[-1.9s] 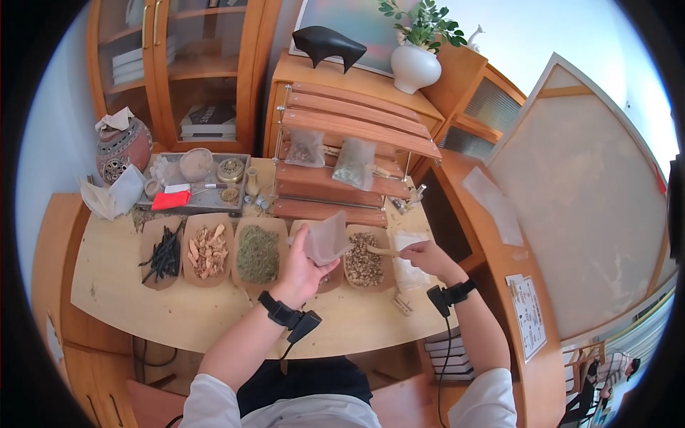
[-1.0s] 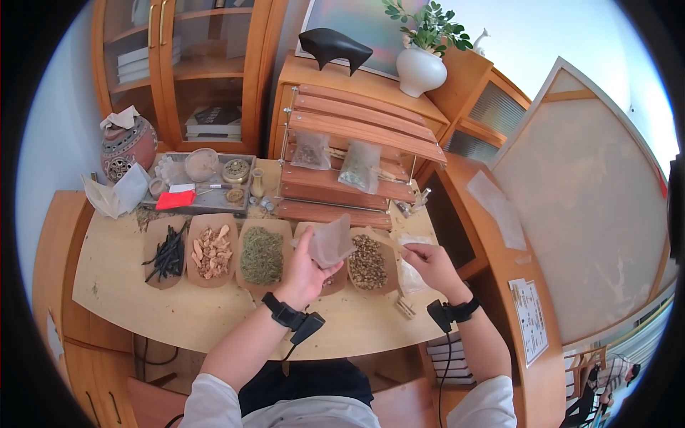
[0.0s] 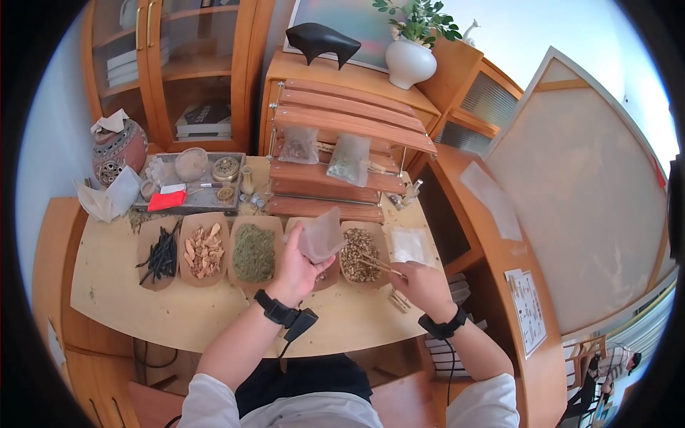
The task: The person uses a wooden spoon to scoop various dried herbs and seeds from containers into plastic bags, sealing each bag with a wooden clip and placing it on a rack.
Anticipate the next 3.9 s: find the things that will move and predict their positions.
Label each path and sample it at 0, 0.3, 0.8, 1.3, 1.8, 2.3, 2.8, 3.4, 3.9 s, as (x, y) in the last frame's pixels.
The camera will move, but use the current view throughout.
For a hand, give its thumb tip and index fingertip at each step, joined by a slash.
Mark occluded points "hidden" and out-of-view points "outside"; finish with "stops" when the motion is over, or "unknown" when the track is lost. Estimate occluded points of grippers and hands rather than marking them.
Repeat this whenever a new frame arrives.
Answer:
wooden tongs: (381, 266) (398, 264) (378, 253) (382, 249) (360, 237) (363, 255) (395, 254) (376, 254) (382, 236)
right hand: (395, 277)/(396, 269) (410, 268)/(410, 267) (390, 258)/(390, 262) (399, 257)/(391, 260) (382, 249)/(382, 243) (380, 264)/(378, 255) (407, 256)/(407, 258) (387, 260)/(386, 256) (397, 247)/(396, 242)

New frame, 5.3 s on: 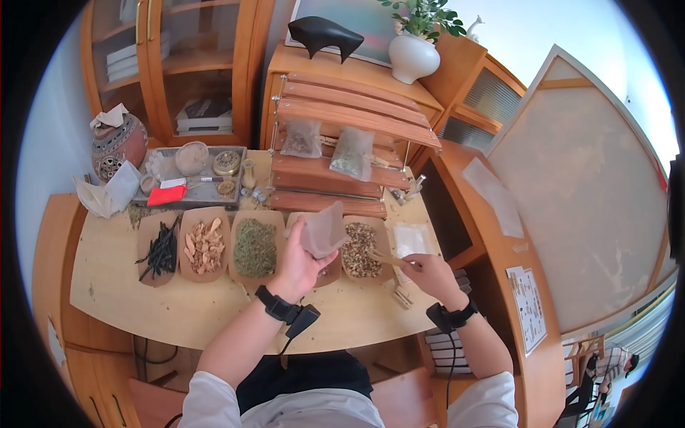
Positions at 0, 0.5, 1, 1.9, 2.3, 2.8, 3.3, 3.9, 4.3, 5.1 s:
wooden tongs: (393, 260) (377, 249) (383, 239) (371, 241) (389, 233) (405, 241) (378, 247) (385, 232) (378, 234) (401, 262)
right hand: (405, 267)/(406, 263) (386, 257)/(387, 252) (397, 250)/(398, 245) (385, 253)/(383, 247) (394, 241)/(393, 238) (411, 243)/(412, 242) (389, 252)/(389, 253) (399, 243)/(398, 241) (398, 251)/(398, 240) (411, 268)/(412, 265)

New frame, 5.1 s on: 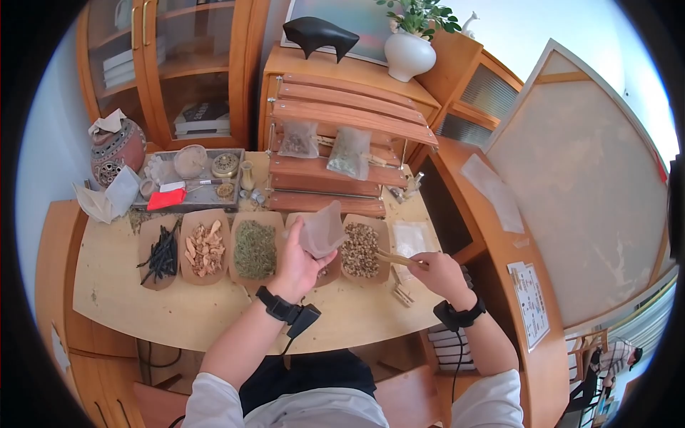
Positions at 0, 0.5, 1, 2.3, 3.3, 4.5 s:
translucent white sachet bag: (322, 230) (322, 230) (321, 229) (319, 221) (182, 265) (314, 232)
wooden tongs: (400, 260) (381, 250) (380, 245) (422, 236) (418, 255) (418, 255)
small long-handled spoon: (247, 292) (247, 292) (247, 292) (247, 292) (252, 311) (396, 253)
right hand: (411, 266)/(412, 262) (391, 258)/(392, 252) (394, 255)/(393, 249) (433, 257)/(435, 249) (270, 328)/(275, 322) (406, 258)/(406, 253)

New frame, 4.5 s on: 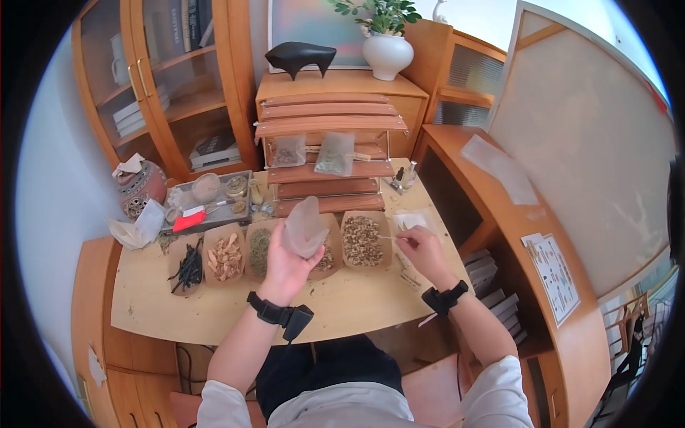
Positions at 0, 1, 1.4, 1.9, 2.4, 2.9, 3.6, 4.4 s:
translucent white sachet bag: (305, 227) (317, 224) (321, 228) (321, 228) (320, 226) (316, 224) (321, 228) (324, 228)
small long-handled spoon: (387, 238) (386, 227) (379, 237) (379, 223) (364, 203) (379, 228) (373, 235) (382, 210)
left hand: (280, 220)/(301, 217) (293, 217)/(312, 217) (298, 218)/(315, 220) (297, 219)/(318, 222) (296, 221)/(317, 220) (292, 221)/(314, 221) (296, 222)/(316, 225) (299, 221)/(322, 223)
right hand: (400, 241)/(401, 237) (405, 219)/(404, 226) (393, 231)/(392, 243) (403, 219)/(399, 227) (394, 196)/(387, 205) (398, 222)/(395, 227) (393, 231)/(392, 240) (405, 206)/(401, 215)

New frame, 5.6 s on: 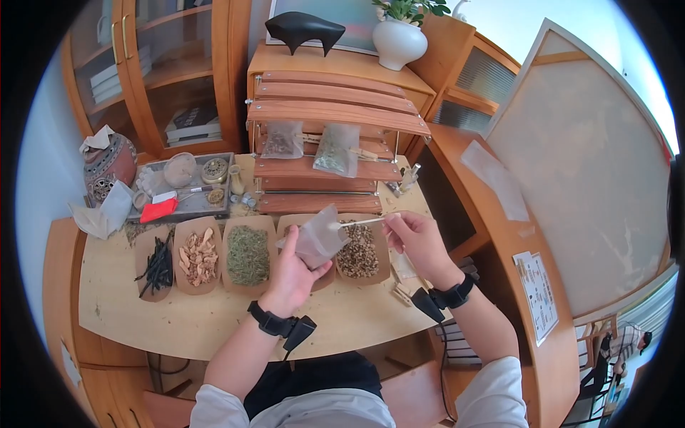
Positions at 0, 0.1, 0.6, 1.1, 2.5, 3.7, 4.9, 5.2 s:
small long-handled spoon: (361, 223) (371, 217) (376, 249) (374, 235) (377, 238) (372, 219) (376, 231) (369, 221)
right hand: (396, 215)/(388, 227) (405, 214)/(397, 224) (393, 243)/(392, 254) (400, 232)/(397, 239) (399, 232)/(398, 233) (396, 217)/(391, 228) (401, 229)/(398, 237) (403, 217)/(396, 227)

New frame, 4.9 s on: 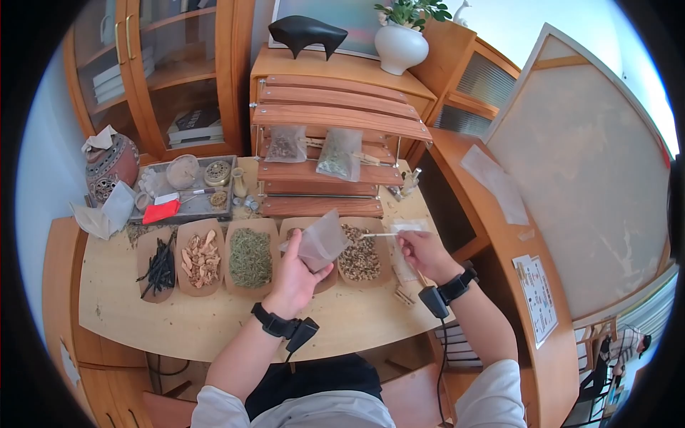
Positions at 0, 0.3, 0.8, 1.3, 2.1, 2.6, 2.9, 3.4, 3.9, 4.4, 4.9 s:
small long-handled spoon: (378, 234) (371, 224) (377, 252) (378, 237) (373, 245) (380, 245) (372, 248) (370, 224) (376, 232) (370, 246) (364, 224)
right hand: (402, 232)/(399, 240) (405, 220)/(398, 230) (397, 247)/(395, 257) (402, 234)/(400, 243) (393, 239)/(391, 242) (397, 240)/(394, 249) (392, 244)/(389, 252) (396, 223)/(391, 232) (399, 227)/(394, 233) (391, 242)/(390, 249) (397, 219)/(394, 232)

